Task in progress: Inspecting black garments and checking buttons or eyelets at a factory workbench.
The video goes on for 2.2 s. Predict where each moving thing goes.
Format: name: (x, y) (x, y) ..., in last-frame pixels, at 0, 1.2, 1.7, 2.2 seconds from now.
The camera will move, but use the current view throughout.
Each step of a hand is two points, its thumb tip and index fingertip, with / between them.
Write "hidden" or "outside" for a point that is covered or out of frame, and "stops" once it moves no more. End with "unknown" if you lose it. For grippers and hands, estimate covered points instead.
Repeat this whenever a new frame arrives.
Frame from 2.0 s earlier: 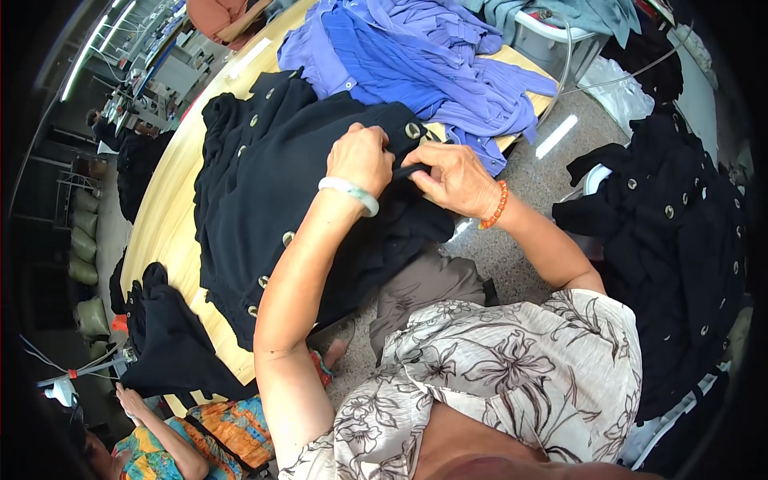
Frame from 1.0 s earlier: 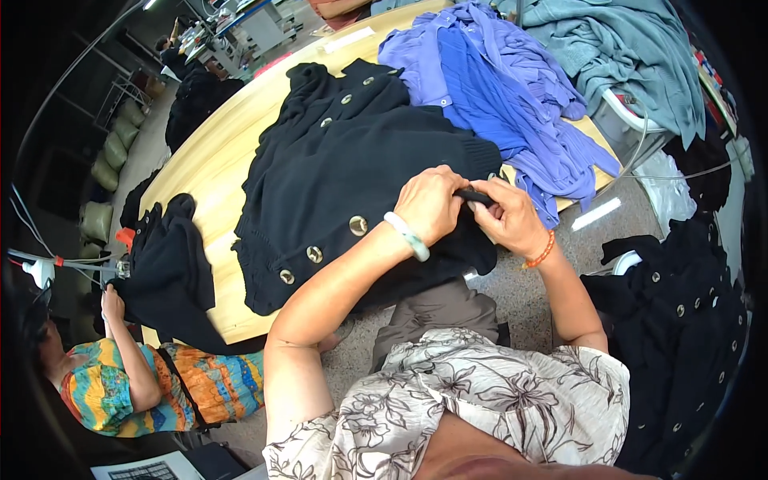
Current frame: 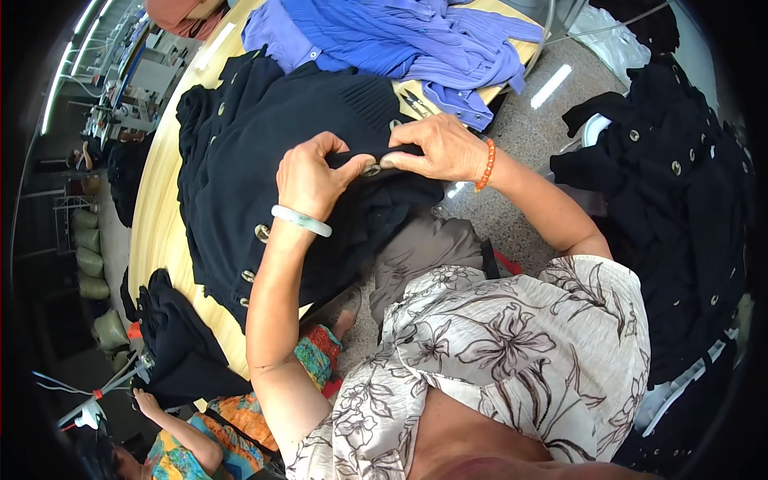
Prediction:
black buttoned cardigan: (282, 144) (263, 191) (288, 167) (288, 169)
left hand: (362, 160)/(338, 157) (423, 108)/(415, 111) (401, 126)/(406, 118) (403, 128)/(399, 119)
right hand: (391, 164)/(402, 150) (430, 124)/(419, 101) (437, 128)/(419, 115) (432, 133)/(427, 130)

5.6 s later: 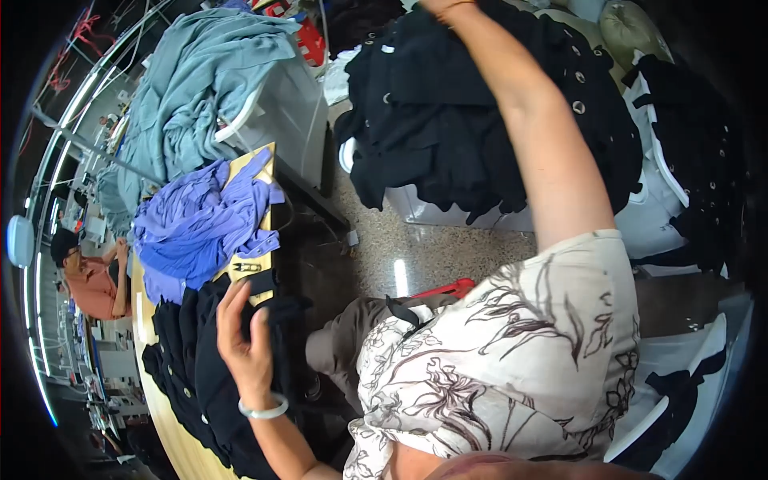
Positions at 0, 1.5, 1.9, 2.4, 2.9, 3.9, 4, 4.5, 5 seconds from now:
black buttoned cardigan: (462, 102) (389, 86) stops
black buttoned cardigan: (180, 360) (201, 361) (209, 366) (219, 368) (223, 379) (222, 366) (221, 365) (220, 371) (184, 371)
left hand: (261, 313)/(248, 287) (219, 412)/(202, 411) (184, 434)/(176, 427) (171, 459)/(164, 452) (228, 449)/(221, 451) (227, 448)/(223, 447) (228, 448)/(224, 447) (222, 448)/(218, 449) outside
right hand: outside (187, 345)/(181, 347) (183, 389)/(172, 389) (153, 334)/(150, 333) (194, 375)/(182, 371) (145, 339)/(155, 324) (154, 340)/(160, 330) (168, 344)/(162, 338) (118, 257)/(107, 261)

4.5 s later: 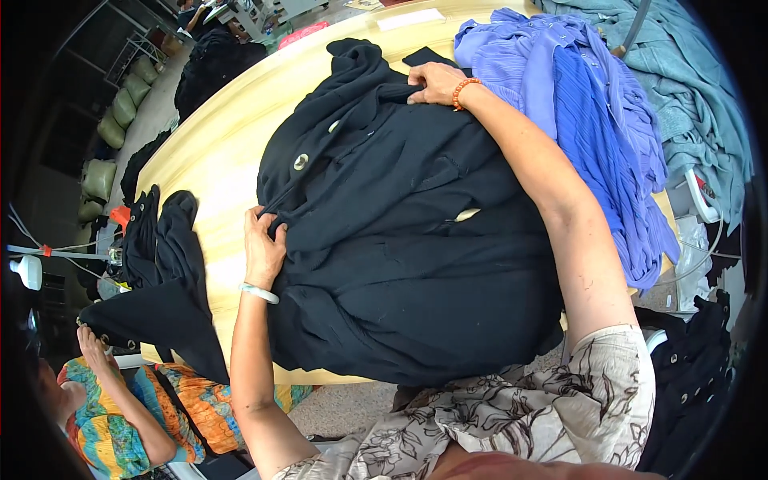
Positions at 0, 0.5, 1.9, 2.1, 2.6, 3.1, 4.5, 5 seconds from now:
black buttoned cardigan: (372, 150) (365, 199) (445, 208) (432, 217) (424, 261) (418, 240) (396, 275) (391, 281)
left hand: (279, 228)/(274, 221) (196, 302)/(189, 288) (312, 318)/(315, 299) (331, 343)/(321, 319) (276, 384)/(268, 369) (336, 361)/(330, 352) (351, 353)/(349, 343) (356, 372)/(352, 356)
right hand: (412, 98)/(414, 81) (626, 62)/(618, 32) (570, 191)/(565, 175) (547, 233)/(543, 206) (621, 174)/(616, 181) (491, 276)/(492, 267) (383, 369)/(358, 350) (385, 367)/(366, 344)

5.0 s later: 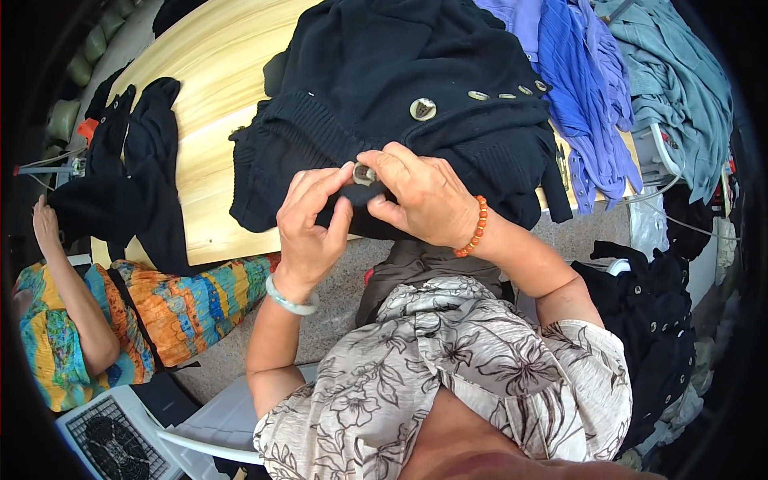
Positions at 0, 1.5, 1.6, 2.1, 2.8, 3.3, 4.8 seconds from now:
black buttoned cardigan: (402, 90) (448, 68) (449, 67) (444, 77) (442, 75) (461, 53) (473, 66)
left hand: (347, 201)/(352, 165) (411, 128)/(408, 119) (407, 121)/(402, 111) (403, 161)/(408, 122) (392, 138)/(391, 129) (464, 102)/(456, 89) (466, 98)/(463, 96)
right hand: (380, 194)/(367, 157) (431, 164)/(428, 136) (430, 157)/(430, 117) (425, 157)/(428, 122) (453, 145)/(455, 132) (485, 132)/(489, 119) (487, 129)/(491, 113)

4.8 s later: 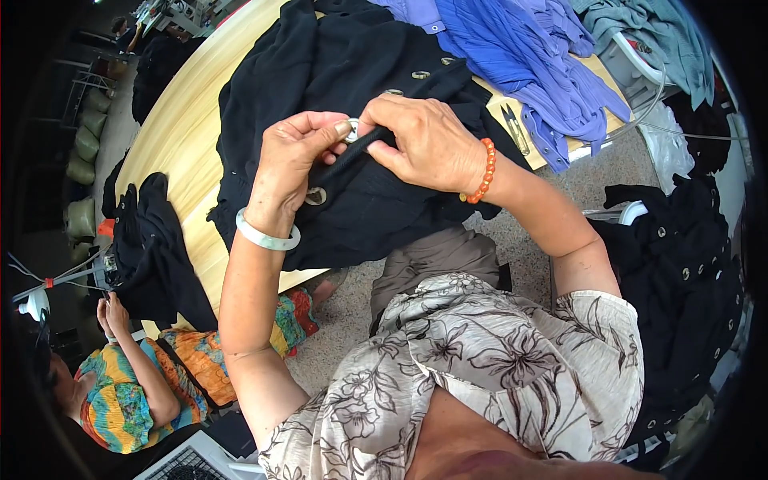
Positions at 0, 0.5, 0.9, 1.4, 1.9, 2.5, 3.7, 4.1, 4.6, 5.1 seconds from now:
black buttoned cardigan: (336, 90) (335, 89) (337, 92) (337, 102) (353, 73) (352, 64) (347, 76) (360, 72) (319, 90) (318, 79)
left hand: (344, 124)/(346, 120) (352, 165)/(346, 132) (336, 151)/(341, 139) (340, 169)/(344, 166) (365, 116)/(377, 100) (397, 113)/(393, 112) (389, 146)/(388, 141) (373, 127)/(376, 111) (421, 129)/(409, 118) (430, 109)/(425, 110)
right hand: (376, 143)/(373, 125) (375, 152)/(364, 124) (379, 143)/(363, 131) (367, 162)/(370, 152) (426, 134)/(422, 122) (418, 136)/(414, 120) (425, 151)/(419, 141) (443, 137)/(437, 127) (444, 139)/(442, 131) (436, 133)/(436, 102)

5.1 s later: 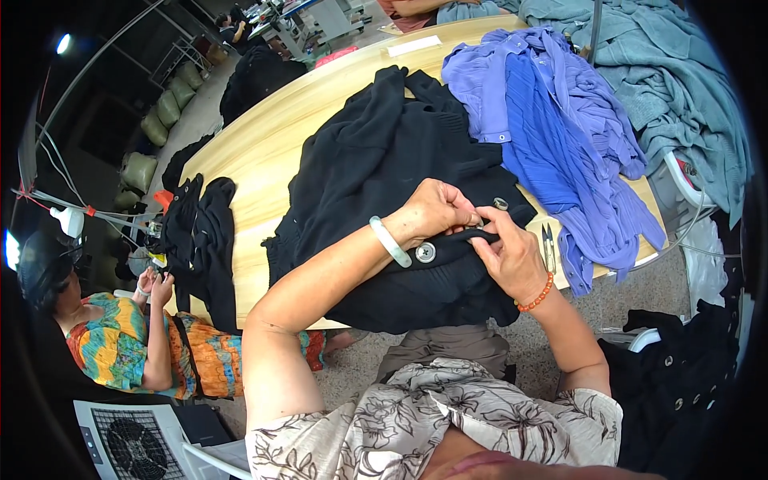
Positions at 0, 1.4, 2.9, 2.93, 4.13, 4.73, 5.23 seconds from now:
black buttoned cardigan: (390, 168) (420, 173) (382, 183) (379, 182) (400, 179) (313, 212) (353, 168)
left hand: (476, 219)/(472, 219) (466, 234)/(451, 223) (525, 209)/(522, 207) (524, 211)/(521, 208) (417, 271)/(404, 232) (296, 243)/(280, 234) (318, 186)/(312, 159)
right hand: (474, 242)/(481, 216) (495, 240)/(501, 228) (529, 227)/(529, 204) (528, 228)/(529, 205) (535, 213)/(533, 207) (380, 253)/(361, 174) (377, 185)/(361, 155)

